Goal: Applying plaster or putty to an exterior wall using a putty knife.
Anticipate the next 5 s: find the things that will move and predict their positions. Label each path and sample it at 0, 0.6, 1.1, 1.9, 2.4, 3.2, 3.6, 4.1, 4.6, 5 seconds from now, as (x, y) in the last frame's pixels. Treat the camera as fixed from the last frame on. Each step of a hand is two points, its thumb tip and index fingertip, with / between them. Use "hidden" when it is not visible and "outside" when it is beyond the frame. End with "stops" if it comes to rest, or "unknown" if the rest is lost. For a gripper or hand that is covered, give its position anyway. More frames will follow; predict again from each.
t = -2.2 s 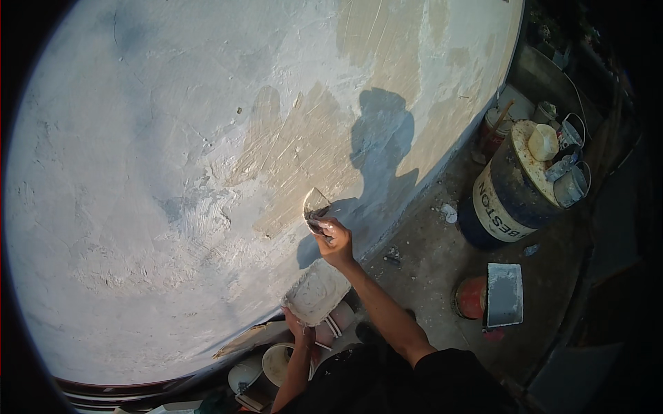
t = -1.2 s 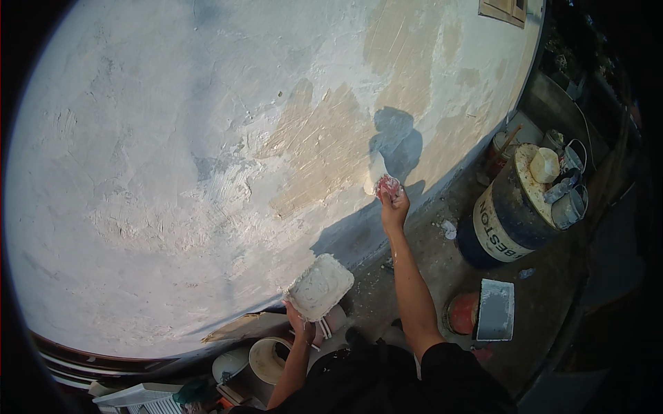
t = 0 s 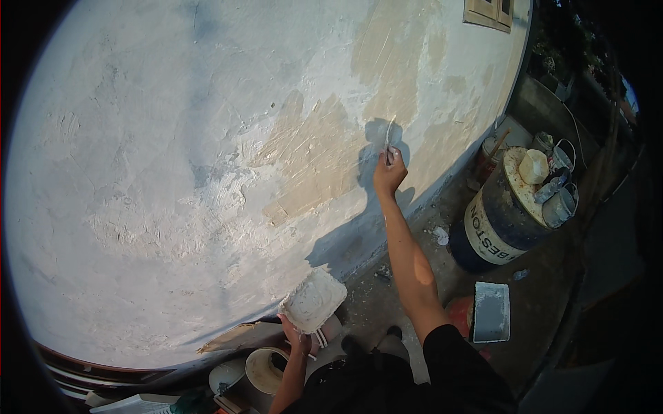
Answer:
red-handled putty knife: (390, 143) (365, 169) (388, 149) (392, 167) (339, 164) (294, 172) (323, 159) (244, 227) (418, 301) (457, 313)
rectangular plastic tub of putty: (313, 300) (319, 291) (310, 295) (311, 290) (312, 294) (312, 300) (309, 303) (317, 308) (371, 309) (421, 322)
left hand: (278, 314)/(292, 302) (284, 304)/(297, 293) (276, 310)/(288, 297) (277, 304)/(287, 292) (277, 308)/(290, 296) (276, 316)/(289, 303) (275, 321)/(287, 306) (284, 318)/(299, 302) (335, 320)/(345, 309) (389, 334)/(394, 320)
right hand: (386, 153)/(390, 149) (367, 185)/(369, 177) (381, 156)/(386, 150) (396, 179)/(397, 173) (340, 188)/(340, 177) (298, 199)/(299, 188) (328, 180)/(329, 170) (265, 246)/(258, 234) (430, 300)/(425, 288) (463, 309)/(462, 301)

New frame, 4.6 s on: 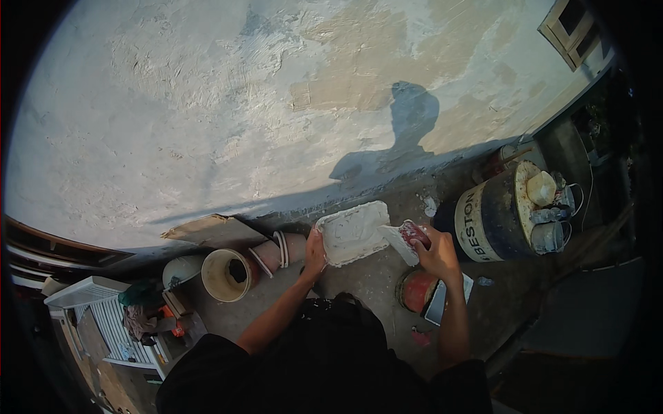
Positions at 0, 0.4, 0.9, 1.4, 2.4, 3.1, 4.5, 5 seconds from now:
red-handled putty knife: (405, 239) (434, 271) (434, 292) (410, 292) (332, 279) (318, 281) (368, 258) (361, 275)
rectangular plastic tub of putty: (353, 233) (397, 266) (400, 280) (386, 273) (315, 256) (310, 252) (336, 266) (342, 267)
left hand: (315, 231)/(328, 224) (363, 264)/(371, 253) (367, 285)/(373, 271) (354, 283)/(361, 268) (279, 264)/(289, 247) (271, 260)/(284, 245) (301, 263)/(311, 252) (308, 264)/(318, 255)
right hand: (417, 243)/(417, 229) (442, 270)/(443, 262) (443, 287)/(444, 281) (419, 284)/(419, 281) (338, 273)/(340, 271) (326, 278)/(323, 273) (376, 270)/(372, 255) (369, 288)/(364, 277)

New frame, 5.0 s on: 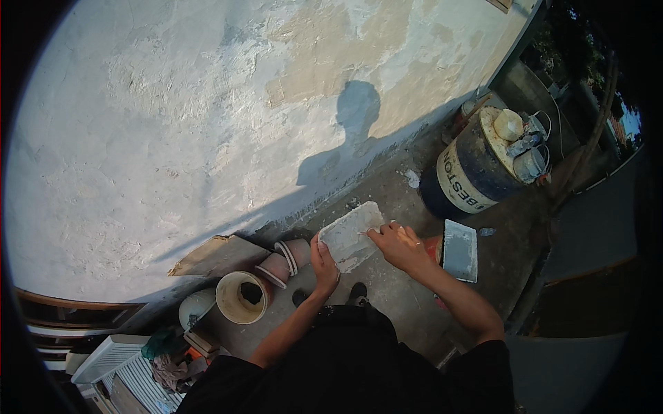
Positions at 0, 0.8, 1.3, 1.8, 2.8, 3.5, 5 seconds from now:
red-handled putty knife: (371, 233) (388, 225) (387, 222) (387, 244) (356, 249) (341, 244) (245, 96)
rectangular plastic tub of putty: (351, 236) (359, 242) (361, 242) (356, 237) (346, 230) (341, 227) (263, 236)
left hand: (320, 242)/(325, 233) (336, 249)/(338, 235) (332, 249)/(335, 236) (326, 247)/(330, 232) (315, 245)/(320, 231) (308, 246)/(313, 231) (228, 254)/(238, 241)
right hand: (383, 242)/(374, 235) (379, 241)/(377, 234) (395, 229)/(392, 226) (392, 235)/(395, 232) (363, 243)/(358, 239) (351, 235)/(346, 228) (245, 123)/(242, 110)

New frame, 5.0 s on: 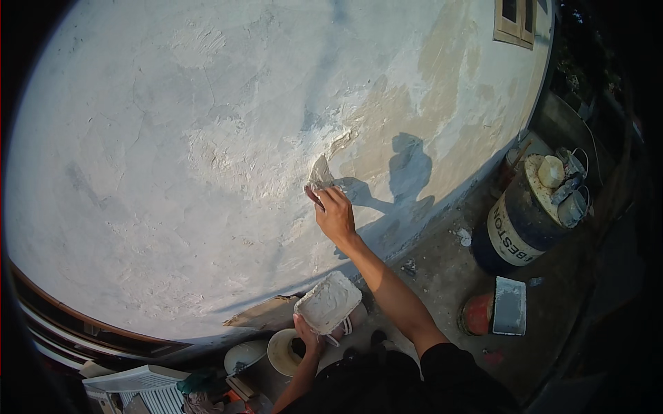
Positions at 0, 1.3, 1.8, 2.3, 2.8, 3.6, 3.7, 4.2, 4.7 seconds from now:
red-handled putty knife: (320, 177) (324, 154) (318, 198) (403, 276) (406, 294) (397, 289) stops
rectangular plastic tub of putty: (328, 302) (333, 298) (337, 294) (376, 287) (388, 283) (390, 282) (390, 281) (390, 284) (394, 287)
left hand: (294, 316)/(304, 305) (300, 314)/(313, 302) (301, 306)/(318, 293) (341, 294)/(352, 286) (358, 291)/(366, 282) (358, 292)/(367, 282) (357, 292)/(366, 283) (358, 293)/(369, 285) (362, 294)/(372, 286)
right hand: (320, 202)/(318, 191) (324, 178)/(323, 167) (330, 213)/(330, 206) (416, 276)/(413, 268) (415, 302)/(404, 300) stops

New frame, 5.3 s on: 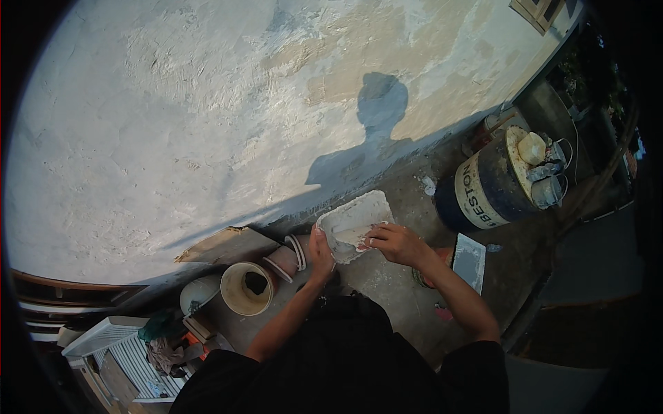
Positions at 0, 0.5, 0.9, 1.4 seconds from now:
right hand: (376, 244)/(367, 243) (381, 238)/(371, 236) (380, 232)/(369, 229) (377, 231)/(367, 227)

